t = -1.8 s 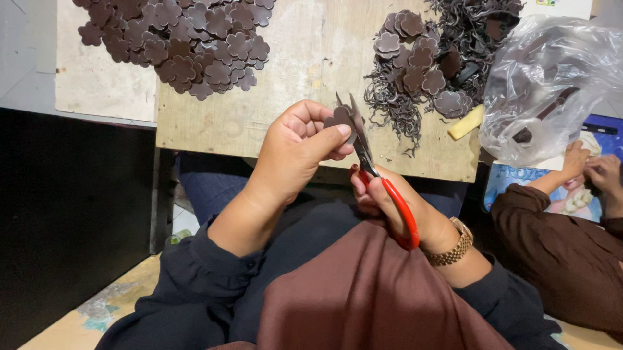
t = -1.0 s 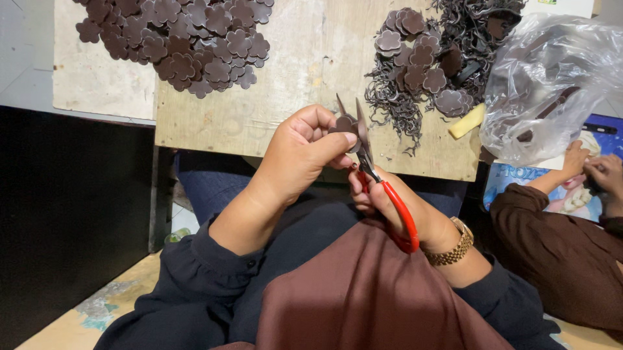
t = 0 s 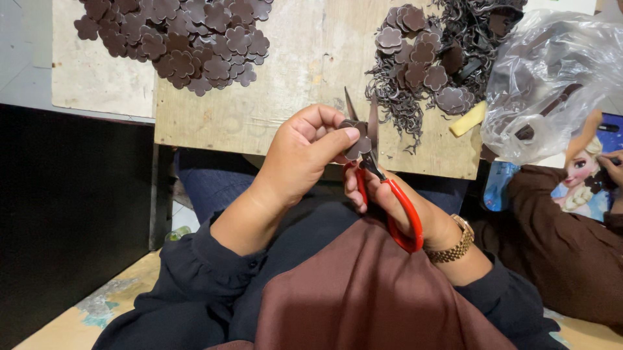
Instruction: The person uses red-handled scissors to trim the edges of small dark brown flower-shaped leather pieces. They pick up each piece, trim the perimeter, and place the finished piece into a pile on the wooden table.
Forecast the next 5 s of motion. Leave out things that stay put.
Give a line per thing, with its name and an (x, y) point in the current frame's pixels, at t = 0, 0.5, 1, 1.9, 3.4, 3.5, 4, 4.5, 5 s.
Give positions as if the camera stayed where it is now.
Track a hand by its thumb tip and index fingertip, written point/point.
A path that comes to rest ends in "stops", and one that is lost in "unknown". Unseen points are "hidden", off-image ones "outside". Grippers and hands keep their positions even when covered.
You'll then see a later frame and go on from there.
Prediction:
dark brown leather flower: (355, 139) (358, 139) (359, 134) (342, 133) (333, 129) (332, 128) (327, 113) (335, 123) (331, 123)
left hand: (351, 134)/(347, 131) (353, 134)/(350, 132) (355, 128)/(351, 127) (340, 126)/(334, 123) (336, 122)/(330, 120) (335, 123)/(329, 118) (332, 118)/(334, 109) (341, 128)/(330, 105) (339, 128)/(326, 103)
right hand: (382, 186)/(348, 190) (380, 181)/(347, 188) (375, 171)/(356, 186) (371, 177)/(357, 193) (367, 178)/(356, 192) (368, 179)/(356, 190) (378, 173)/(355, 184) (371, 185)/(347, 183) (368, 177)/(357, 193)

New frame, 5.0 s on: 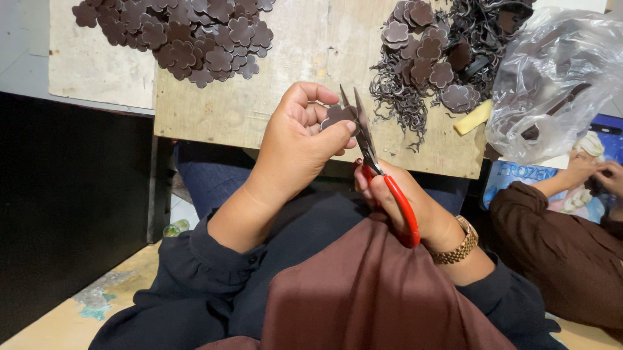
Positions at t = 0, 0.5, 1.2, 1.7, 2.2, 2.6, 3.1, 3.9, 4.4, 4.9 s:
red-handled scissors: (375, 168) (377, 171) (375, 172) (376, 172) (380, 172) (383, 169) (381, 164) (377, 165) (414, 128) (436, 147)
dark brown leather flower: (340, 121) (343, 121) (344, 125) (347, 123) (357, 133) (365, 134) (363, 130) (343, 121) (329, 106) hidden
left hand: (348, 126)/(335, 100) (346, 126)/(335, 102) (345, 130)/(331, 103) (348, 128)/(338, 117) (356, 132)/(352, 128) (361, 137)/(357, 134) (361, 131)/(360, 130) (343, 125)/(342, 121) (317, 109)/(325, 109) (240, 22)/outside
right hand: (376, 177)/(363, 193) (378, 181)/(365, 193) (380, 183)/(364, 194) (378, 187)/(361, 194) (391, 190)/(356, 192) (391, 180)/(359, 181) (383, 171)/(367, 187) (379, 175)/(371, 193) (428, 134)/(391, 157) (443, 149)/(411, 166)

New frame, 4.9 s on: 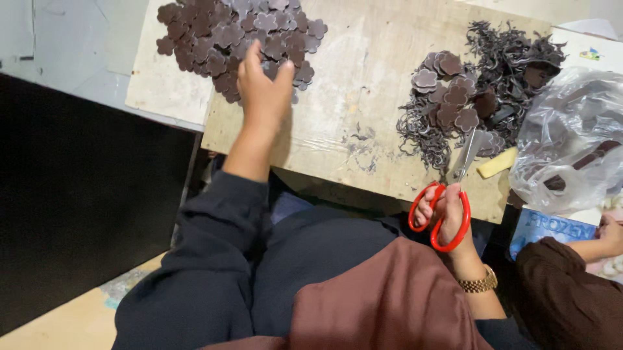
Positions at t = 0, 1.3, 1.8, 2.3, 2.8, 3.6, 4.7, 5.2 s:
red-handled scissors: (455, 183) (528, 168) (438, 146) (471, 160) (500, 155) (422, 192) stops
dark brown leather flower: hidden hidden (458, 110) (409, 122) (432, 157) (410, 143) stops
left hand: (291, 61)/(257, 35) (480, 116)/(484, 104) (453, 126)/(459, 105) (397, 132)/(400, 113) (425, 168)/(430, 151) (406, 150)/(397, 148) (405, 148)/(399, 144) (398, 143)/(399, 138)
right hand: (461, 185)/(429, 199) (520, 146)/(499, 158) (448, 153)/(470, 145) (446, 161)/(450, 157) (443, 171)/(460, 165) (422, 206)/(394, 201) (424, 201)/(406, 212) (422, 201)/(405, 214)

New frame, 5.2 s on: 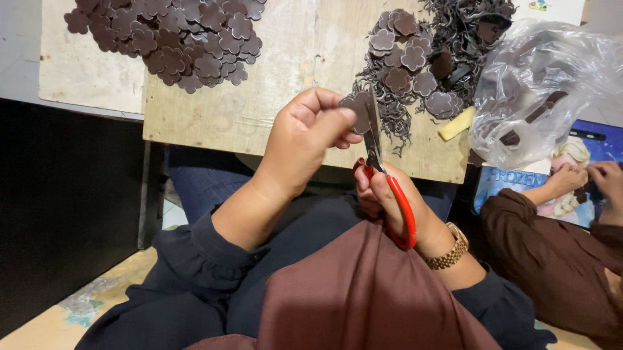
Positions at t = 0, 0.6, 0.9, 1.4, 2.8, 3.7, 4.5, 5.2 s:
dark brown leather flower: (357, 111) (356, 120) (358, 123) (360, 128) (361, 128) (355, 130) (353, 135) (357, 135)
left hand: (346, 114)/(348, 108) (355, 125)/(347, 122) (358, 127)/(351, 124) (364, 133)/(359, 130) (355, 137)/(353, 131) (350, 134)/(350, 128) (350, 141)/(347, 136) (352, 140)/(349, 137)
right hand: (378, 175)/(363, 190) (376, 177)/(360, 189) (375, 179)/(353, 186) (385, 185)/(344, 168) (387, 198)/(347, 158) (381, 196)/(343, 188) (375, 197)/(341, 169) (385, 192)/(340, 177)

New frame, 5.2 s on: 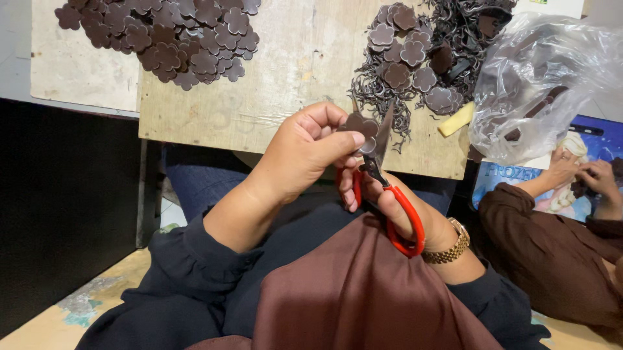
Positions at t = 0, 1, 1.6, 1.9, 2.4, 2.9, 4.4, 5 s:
dark brown leather flower: (358, 133) (365, 138) (367, 144) (365, 140) (366, 136) (361, 132) (353, 129) (350, 129)
left hand: (354, 138)/(350, 136) (359, 138)/(358, 137) (364, 141)/(364, 144) (358, 140)/(361, 142) (362, 132)/(363, 134) (356, 129)/(357, 130) (354, 121)/(354, 124) (354, 120)/(355, 123)
right hand: (388, 191)/(341, 176) (386, 192)/(345, 171) (391, 192)/(350, 173) (385, 186)/(346, 179) (380, 173)/(358, 182) (382, 181)/(346, 180) (372, 171)/(352, 185) (372, 172)/(356, 188)

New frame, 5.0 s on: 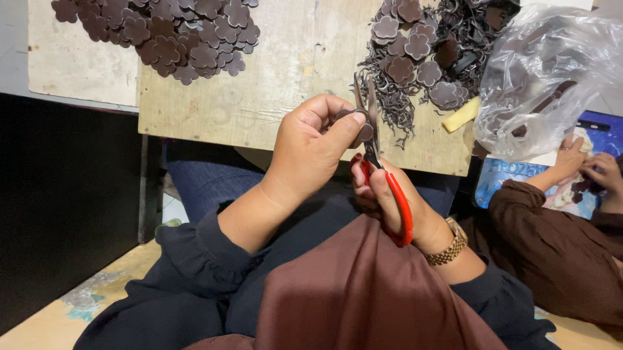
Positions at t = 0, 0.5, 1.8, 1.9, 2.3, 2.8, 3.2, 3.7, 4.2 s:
dark brown leather flower: (353, 126) (343, 123) (347, 114) (346, 113) (346, 102) (351, 106) (348, 105) (344, 103) (353, 112)
left hand: (358, 117)/(359, 120) (349, 118)/(348, 119) (354, 118)/(349, 108) (353, 118)/(349, 108) (343, 110)/(340, 97) (351, 114)/(343, 95) (347, 112)/(340, 91) (340, 106)/(334, 82) (353, 114)/(355, 122)

